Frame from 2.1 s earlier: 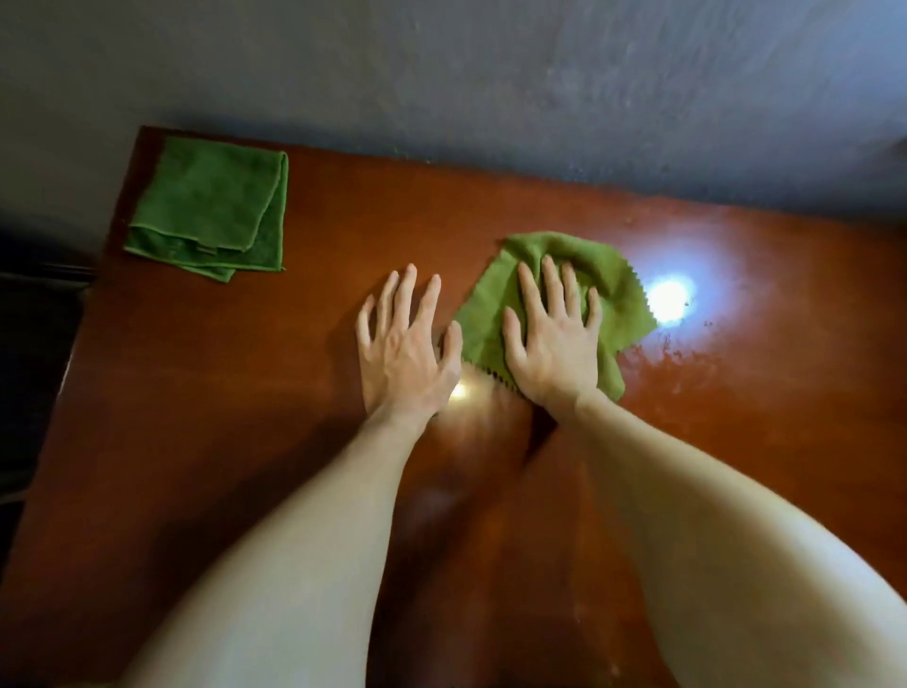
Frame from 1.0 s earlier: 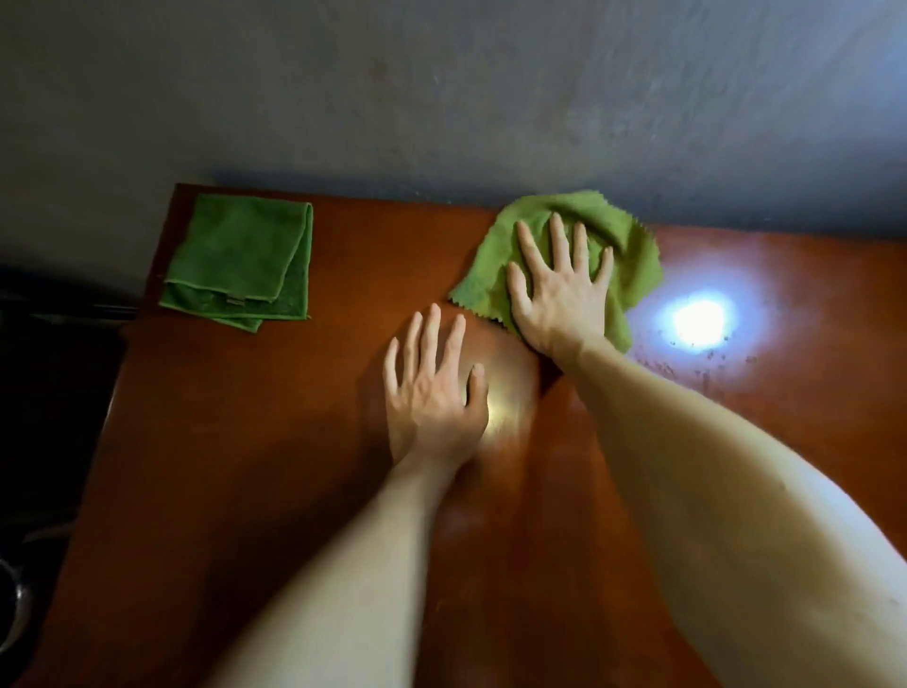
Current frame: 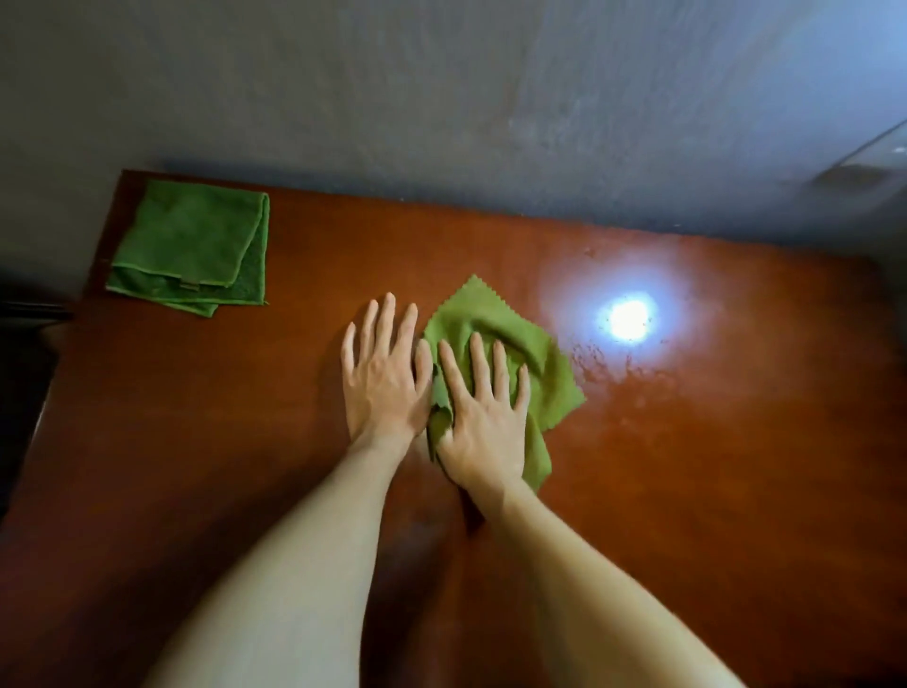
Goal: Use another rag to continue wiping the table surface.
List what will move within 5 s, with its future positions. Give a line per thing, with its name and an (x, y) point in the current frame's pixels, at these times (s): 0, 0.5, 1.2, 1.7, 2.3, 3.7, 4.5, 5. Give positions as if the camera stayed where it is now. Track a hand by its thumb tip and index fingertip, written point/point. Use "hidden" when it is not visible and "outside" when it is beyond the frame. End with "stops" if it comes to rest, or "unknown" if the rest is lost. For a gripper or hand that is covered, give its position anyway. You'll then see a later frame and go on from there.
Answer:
light green cloth with zigzag edges: (496, 376) (478, 231) (499, 287) (496, 444) (467, 276) (371, 337) (303, 379) (245, 630)
left hand: (418, 343)/(407, 304) (414, 339)/(402, 301) (418, 344)/(400, 305) (426, 344)/(402, 306) (408, 340)/(395, 319) (280, 375)/(267, 331) (209, 473)/(174, 442) (209, 480)/(196, 429)
right hand: (443, 405)/(449, 348) (429, 230)/(435, 201) (447, 290)/(456, 253) (441, 500)/(445, 421) (427, 287)/(431, 251) (314, 354)/(327, 309) (246, 404)/(261, 353) (150, 684)/(146, 606)

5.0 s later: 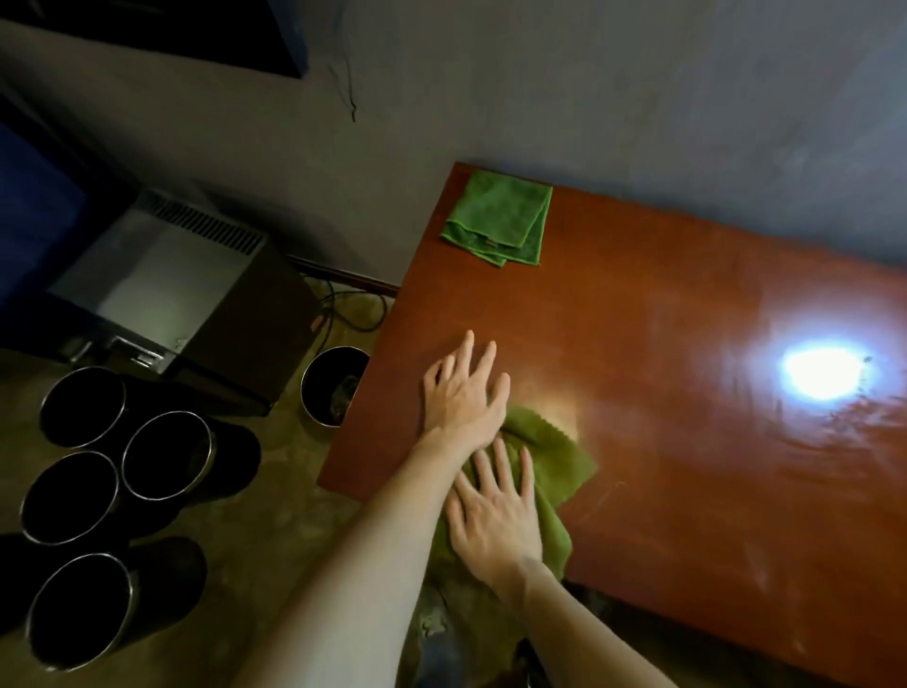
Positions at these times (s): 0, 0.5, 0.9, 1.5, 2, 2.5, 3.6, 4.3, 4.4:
light green cloth with zigzag edges: (510, 482) (543, 474) (686, 420) (693, 415) (724, 446) (771, 567) (806, 492) (779, 467) (745, 483)
left hand: (505, 370)/(491, 338) (520, 374)/(491, 339) (534, 391)/(489, 354) (543, 396)/(531, 354) (547, 397)/(532, 357) (680, 450)/(687, 409) (726, 415)/(718, 375) (726, 393)/(714, 369) (728, 357)/(713, 338)
right hand: (446, 493)/(448, 443) (507, 489)/(501, 441) (658, 426)/(665, 390) (661, 411)/(674, 378) (691, 444)/(708, 408) (730, 581)/(739, 528) (761, 495)/(785, 453) (723, 468)/(745, 428) (697, 490)/(711, 444)

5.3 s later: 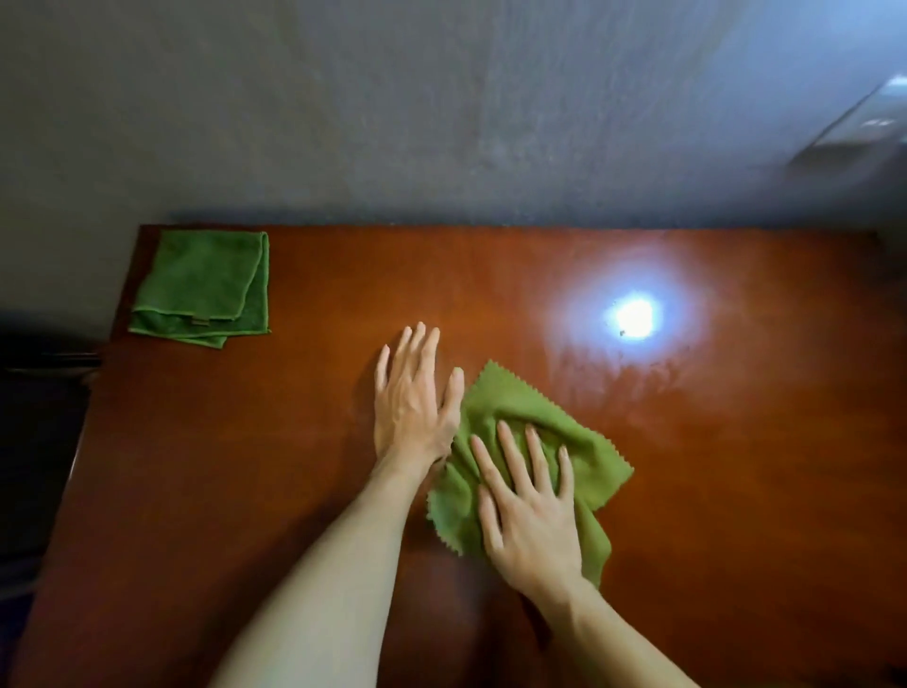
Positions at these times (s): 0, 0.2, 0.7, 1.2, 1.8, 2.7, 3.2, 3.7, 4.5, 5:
light green cloth with zigzag edges: (523, 468) (516, 419) (590, 316) (623, 476) (632, 503) (667, 360) (633, 369) (640, 406) (551, 457) (650, 409)
left hand: (452, 365)/(432, 329) (457, 367)/(435, 331) (455, 369)/(432, 325) (458, 369)/(432, 327) (470, 371)/(454, 329) (552, 379)/(531, 342) (551, 380)/(530, 346) (553, 382)/(533, 347) (549, 377)/(532, 343) (553, 383)/(529, 342)
right hand: (485, 495)/(483, 441) (473, 439)/(466, 393) (556, 326)/(562, 292) (589, 509)/(576, 454) (587, 523)/(601, 465) (639, 369)/(642, 336) (602, 386)/(605, 351) (602, 426)/(608, 381) (495, 474)/(495, 429) (604, 416)/(615, 374)

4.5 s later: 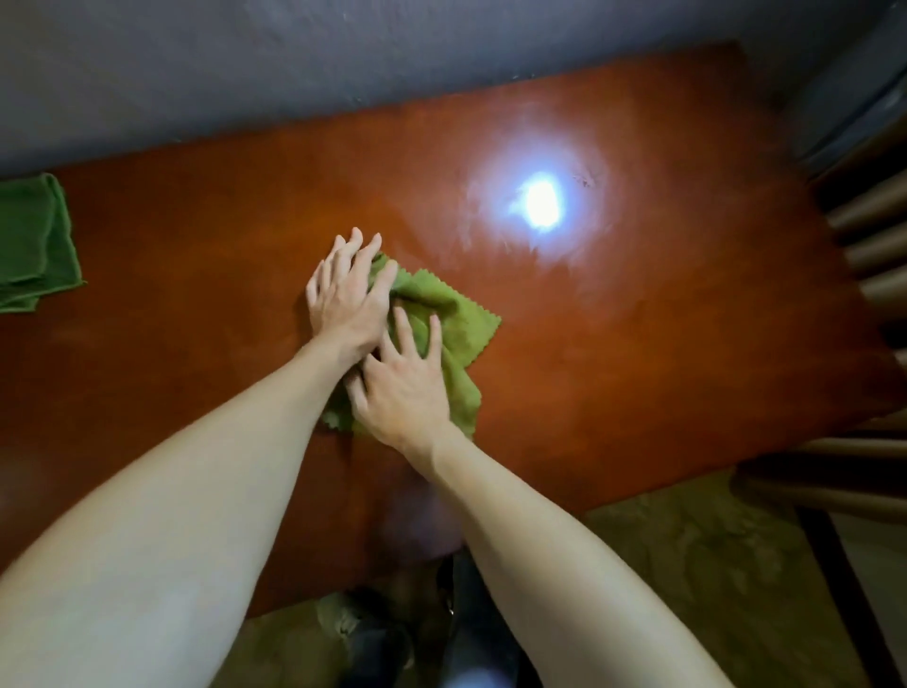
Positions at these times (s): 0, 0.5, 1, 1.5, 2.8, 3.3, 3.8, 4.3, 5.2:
light green cloth with zigzag edges: (411, 345) (502, 275) (642, 240) (621, 232) (479, 159) (630, 330) (655, 243) (665, 397) (775, 359)
left hand: (389, 264)/(376, 236) (396, 270)/(372, 235) (388, 268)/(352, 229) (383, 265)/(347, 231) (371, 247)/(326, 231) (460, 245)/(440, 206) (524, 252)/(513, 214) (528, 315)/(514, 271) (588, 298)/(568, 267)
right hand: (350, 372)/(350, 331) (456, 293)/(465, 248) (602, 237)/(620, 207) (587, 241)/(594, 209) (445, 176)/(443, 142) (593, 349)/(603, 302) (619, 251)/(636, 214) (623, 402)/(646, 360) (730, 348)/(765, 324)

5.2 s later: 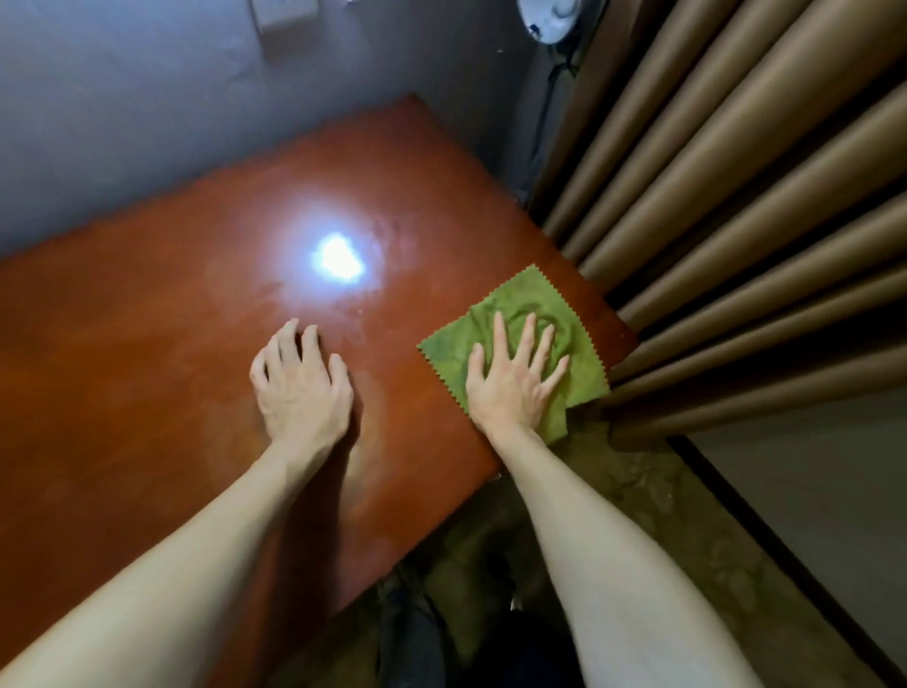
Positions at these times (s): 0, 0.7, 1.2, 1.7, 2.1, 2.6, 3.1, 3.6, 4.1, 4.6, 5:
light green cloth with zigzag edges: (519, 349) (556, 337) (524, 283) (454, 369) (421, 210) (353, 351) (320, 189) (343, 355) (281, 189) (332, 375) (333, 258)
left hand: (328, 357)/(304, 333) (375, 344)/(350, 308) (373, 343)/(347, 307) (379, 341)/(354, 311) (242, 277)/(211, 255) (257, 271)/(228, 255) (261, 270)/(226, 252) (262, 268)/(227, 252) (261, 268)/(223, 249) (257, 271)/(232, 256) (266, 272)/(235, 250)
right hand: (480, 353)/(504, 321) (527, 330)/(554, 305) (486, 276)/(511, 250) (399, 399)/(403, 346) (380, 216)/(389, 185) (322, 382)/(311, 334) (282, 203)/(284, 173) (303, 389)/(299, 340) (244, 203)/(245, 177) (291, 417)/(288, 371) (295, 285)/(297, 246)

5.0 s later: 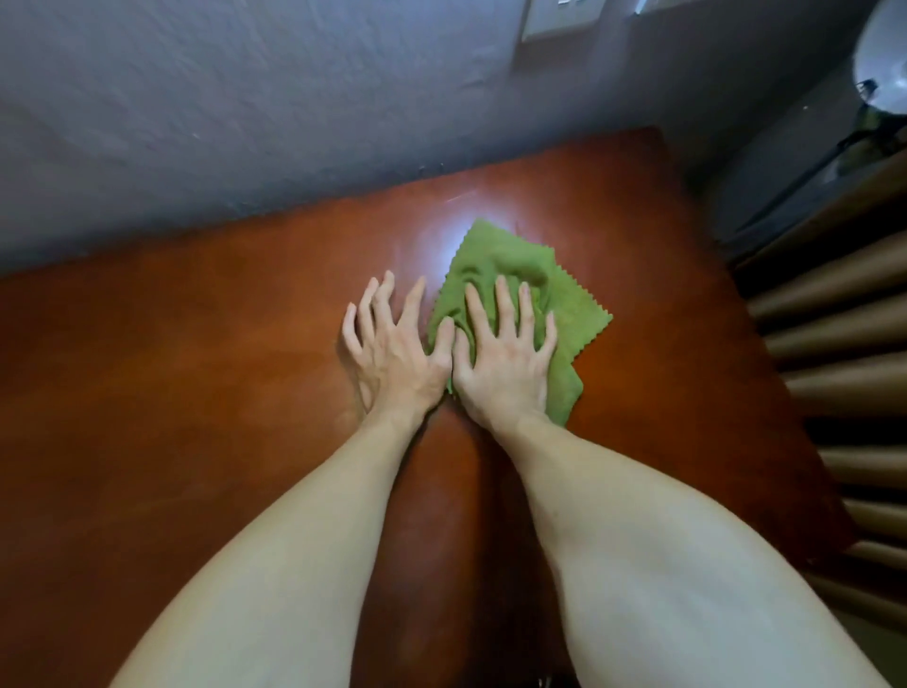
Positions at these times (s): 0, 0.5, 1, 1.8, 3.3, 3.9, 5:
light green cloth with zigzag edges: (514, 316) (587, 240) (574, 295) (631, 175) (678, 279) (755, 381) (677, 381)
left hand: (443, 319)/(418, 280) (440, 319)/(414, 276) (471, 268)/(454, 254) (512, 242)/(486, 208) (518, 245)/(494, 208) (522, 246)/(494, 207) (515, 250)/(486, 210)
right hand: (466, 337)/(479, 290) (545, 251)/(561, 212) (551, 335)/(526, 291) (601, 181)/(613, 148) (653, 301)/(661, 255) (740, 384)/(760, 344) (618, 390)/(640, 345)

